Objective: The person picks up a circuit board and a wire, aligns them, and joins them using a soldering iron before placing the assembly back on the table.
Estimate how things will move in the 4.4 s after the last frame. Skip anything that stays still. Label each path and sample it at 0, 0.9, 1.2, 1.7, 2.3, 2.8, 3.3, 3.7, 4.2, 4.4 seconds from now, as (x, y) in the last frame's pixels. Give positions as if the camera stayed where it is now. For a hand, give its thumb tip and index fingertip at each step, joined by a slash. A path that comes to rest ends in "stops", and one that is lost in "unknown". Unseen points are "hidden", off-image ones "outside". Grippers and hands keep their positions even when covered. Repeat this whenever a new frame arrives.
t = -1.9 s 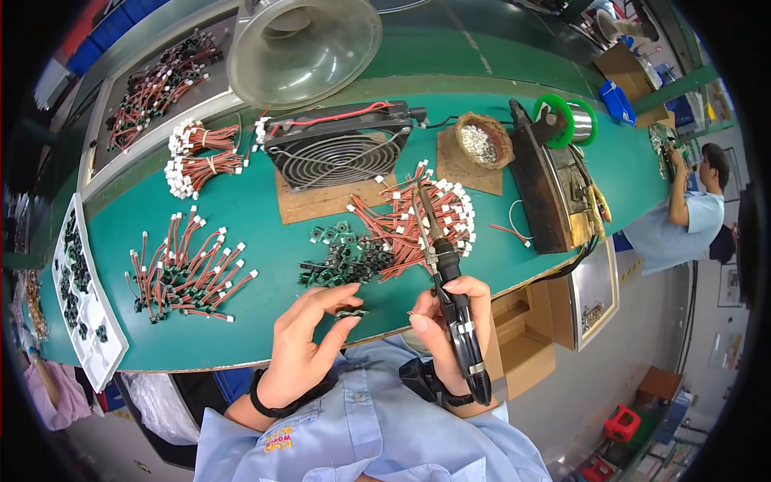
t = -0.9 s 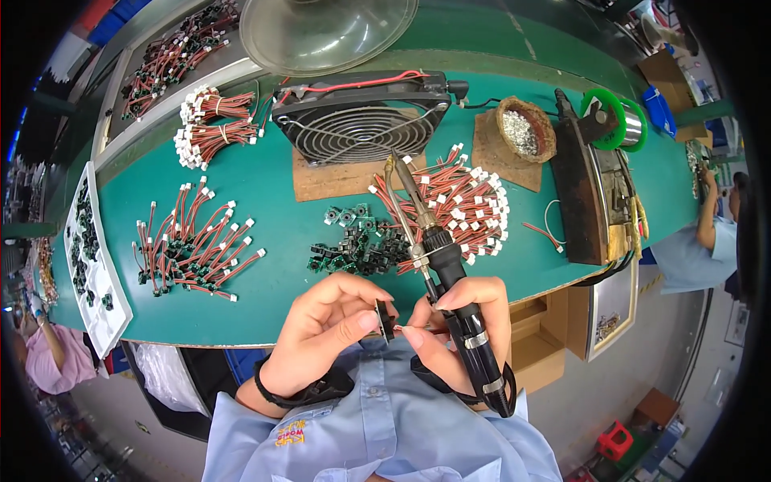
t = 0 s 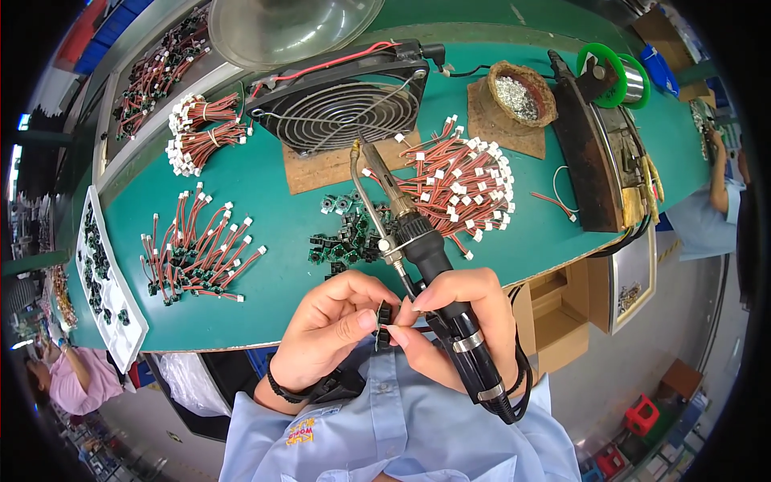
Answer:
black soldering iron with solder feeder: (425, 249) (430, 247) (468, 235) (460, 344) (457, 343) (459, 344) (457, 345) (457, 349) (479, 351) (537, 266)
small green circuit board: (382, 327) (390, 336) (383, 317) (361, 276) (362, 273) (364, 273) (364, 271) (362, 272) (356, 273) (309, 281)
red-black wire with white plug: (419, 329) (424, 322) (422, 303) (398, 245) (396, 243) (402, 244) (401, 243) (398, 246) (390, 241) (344, 245)
left hand: (366, 319)/(387, 299) (375, 325)/(380, 305) (380, 313)/(370, 296) (360, 281)/(342, 273) (362, 277)/(346, 271) (362, 277)/(348, 271) (362, 276)/(348, 271) (361, 277)/(344, 272) (356, 278)/(339, 273) (317, 286)/(298, 281)
right hand: (397, 333)/(423, 297) (406, 330)/(430, 291) (422, 315)/(453, 274) (444, 388)/(462, 360) (444, 383)/(457, 360) (445, 381)/(458, 362) (442, 382)/(453, 366) (441, 385)/(450, 370) (460, 379)/(487, 359) (496, 293)/(531, 271)

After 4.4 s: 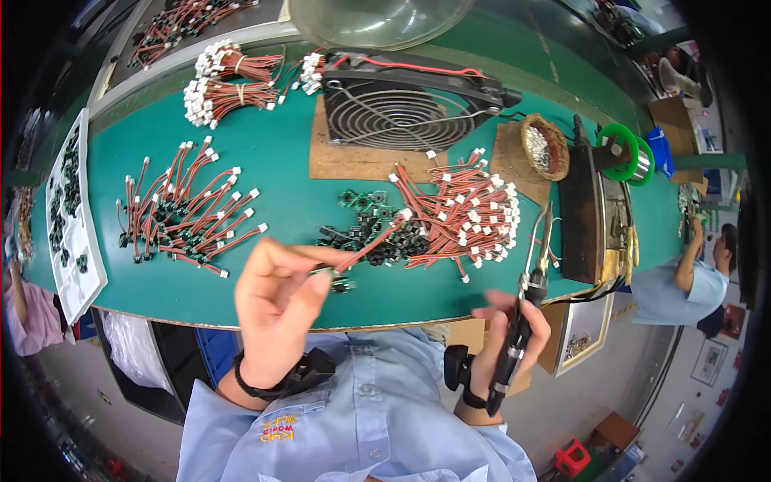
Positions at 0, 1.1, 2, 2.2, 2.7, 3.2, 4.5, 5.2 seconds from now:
black soldering iron with solder feeder: (530, 301) (507, 268) (462, 274) stops
small green circuit board: (324, 274) (391, 317) (389, 318) (387, 319) (388, 319) stops
red-black wire with white plug: (371, 245) (414, 302) (424, 309) (421, 310) stops
red-black wire with white plug: hidden (461, 316) (426, 344) (426, 347) (428, 349) (430, 347) (431, 344) (435, 350)
left hand: (332, 280)/(313, 271) (383, 322)/(390, 304) (374, 311)/(389, 287) (370, 307)/(392, 288) (370, 308)/(393, 291) (373, 305)/(395, 288) (376, 307)/(394, 288) (379, 313)/(396, 292)
right hand: (489, 318)/(524, 304) (440, 317)/(491, 299) (397, 340)/(446, 327) (395, 342)/(441, 332) (396, 345)/(442, 335) (399, 344)/(446, 334) (403, 344)/(445, 329) (407, 347)/(452, 336)

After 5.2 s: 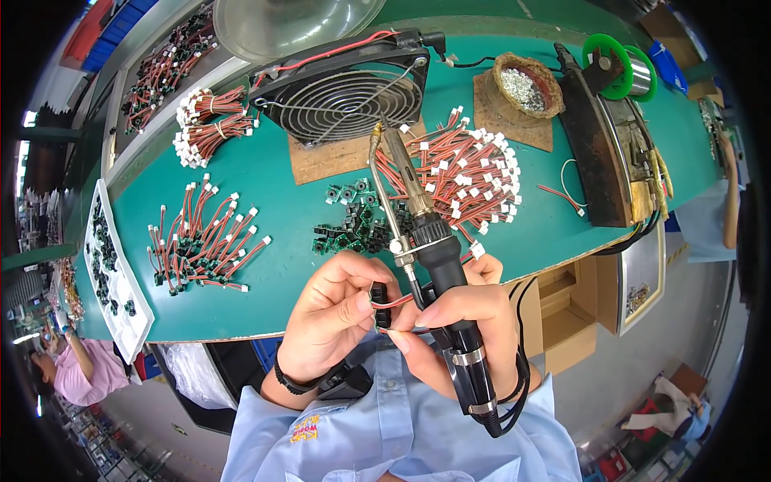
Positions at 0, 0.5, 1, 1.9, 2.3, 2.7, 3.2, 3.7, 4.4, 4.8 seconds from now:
black soldering iron with solder feeder: (437, 249) (436, 251) (441, 249) (496, 226) (466, 326) (453, 337) (456, 337) (456, 339) (511, 323) (500, 220)
small green circuit board: (381, 305) (380, 307) (378, 301) (374, 290) (337, 252) (342, 259) (348, 259) (342, 259) (332, 260) (205, 267)
red-black wire with white plug: (412, 295) (411, 297) (407, 282) (400, 254) (347, 220) (350, 226) (354, 225) (350, 226) (347, 223) (226, 239)
red-black wire with white plug: (420, 330) (419, 331) (420, 328) (443, 281) (391, 234) (396, 237) (399, 237) (397, 237) (395, 238) (250, 250)
right hand: (399, 330)/(426, 313) (400, 331)/(423, 315) (400, 327)/(426, 315) (428, 305)/(471, 264) (443, 370)/(467, 335) (444, 374)/(456, 348) (447, 371)/(458, 346) (445, 373)/(458, 351) (472, 356)/(517, 332) (474, 245)/(483, 233)

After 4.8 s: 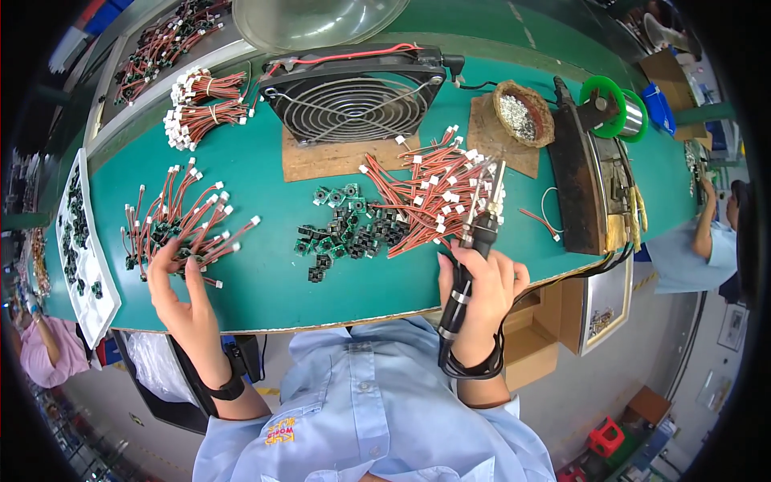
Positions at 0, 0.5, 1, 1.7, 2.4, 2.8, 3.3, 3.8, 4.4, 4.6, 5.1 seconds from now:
black soldering iron with solder feeder: (481, 239) (515, 274) (442, 286) (478, 261) (459, 256) (448, 257) (428, 265) (424, 264) stops
small green circuit board: (319, 268) (319, 268) (319, 268) (339, 284) (361, 314) (371, 327) stops
red-black wire with white plug: hidden (455, 297) (412, 322) (442, 306) (427, 316) (413, 324) (408, 336) stops
left hand: (190, 262)/(181, 246) (374, 324)/(377, 297) (387, 333)/(388, 325) (329, 293)/(327, 283) (358, 315)/(353, 299) (362, 318)/(366, 295) (350, 324)/(361, 302) stops
right hand: (453, 260)/(465, 250) (467, 310)/(499, 300) (409, 330)/(427, 323) (431, 304)/(461, 296) (409, 318)/(449, 291) (391, 331)/(439, 298) (381, 336)/(418, 315) (379, 335)/(411, 318) (381, 336)/(419, 314) (378, 330)/(411, 315) (378, 333)/(418, 313)

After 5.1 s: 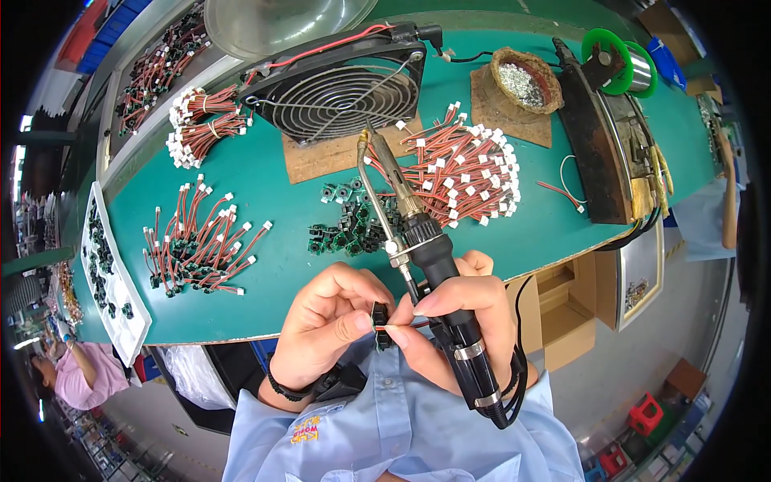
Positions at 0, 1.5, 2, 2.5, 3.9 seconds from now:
black soldering iron with solder feeder: (430, 249) (449, 344) (450, 344) (451, 345) (528, 309)
small green circuit board: (381, 325) (350, 278) (353, 277) (352, 277) (365, 313)
red-black wire with white plug: (420, 324) (385, 243) (385, 242) (384, 242) (412, 290)
left hand: (362, 319)/(370, 295) (350, 282)/(334, 274) (354, 281)/(337, 275) (353, 281)/(336, 277) (361, 315)/(344, 300)
right hand: (392, 328)/(427, 306) (439, 380)/(450, 359) (442, 376)/(449, 358) (442, 380)/(448, 365) (512, 380)/(546, 320)

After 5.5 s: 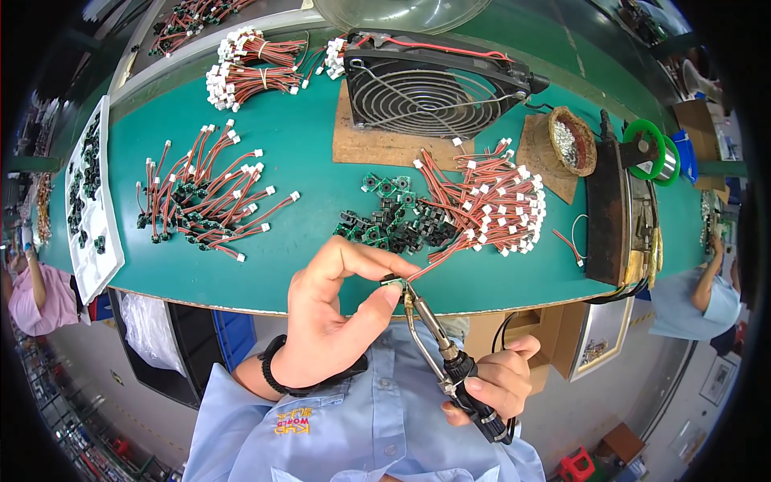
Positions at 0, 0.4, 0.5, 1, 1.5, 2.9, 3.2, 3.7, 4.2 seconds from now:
black soldering iron with solder feeder: (459, 368) (457, 370) (458, 372) (470, 375) (461, 371) (487, 235) (457, 274) (474, 253) (497, 284)
small green circuit board: (394, 286) (391, 284) (390, 284) (390, 288) (389, 286) (318, 313) (310, 307) (315, 318) (397, 311)
red-black wire with white plug: (440, 260) (438, 259) (437, 259) (436, 265) (436, 261) (368, 297) (363, 290) (362, 312) (434, 312)
red-black wire with white plug: hidden hidden hidden hidden hidden (443, 245) (424, 265) (434, 270) (448, 283)
left hand: (392, 289)/(379, 278) (390, 288)/(376, 278) (389, 287)/(374, 277) (387, 288)/(374, 278) (386, 291)/(373, 280) (312, 320)/(305, 298) (303, 314)/(299, 294) (315, 323)/(314, 304) (396, 319)/(401, 301)
right hand: (436, 400)/(459, 384) (437, 404)/(460, 385) (439, 408)/(463, 386) (451, 423)/(478, 387) (448, 428)/(474, 380) (452, 278)/(466, 251) (432, 308)/(451, 295) (451, 281)/(459, 269) (451, 316)/(481, 320)

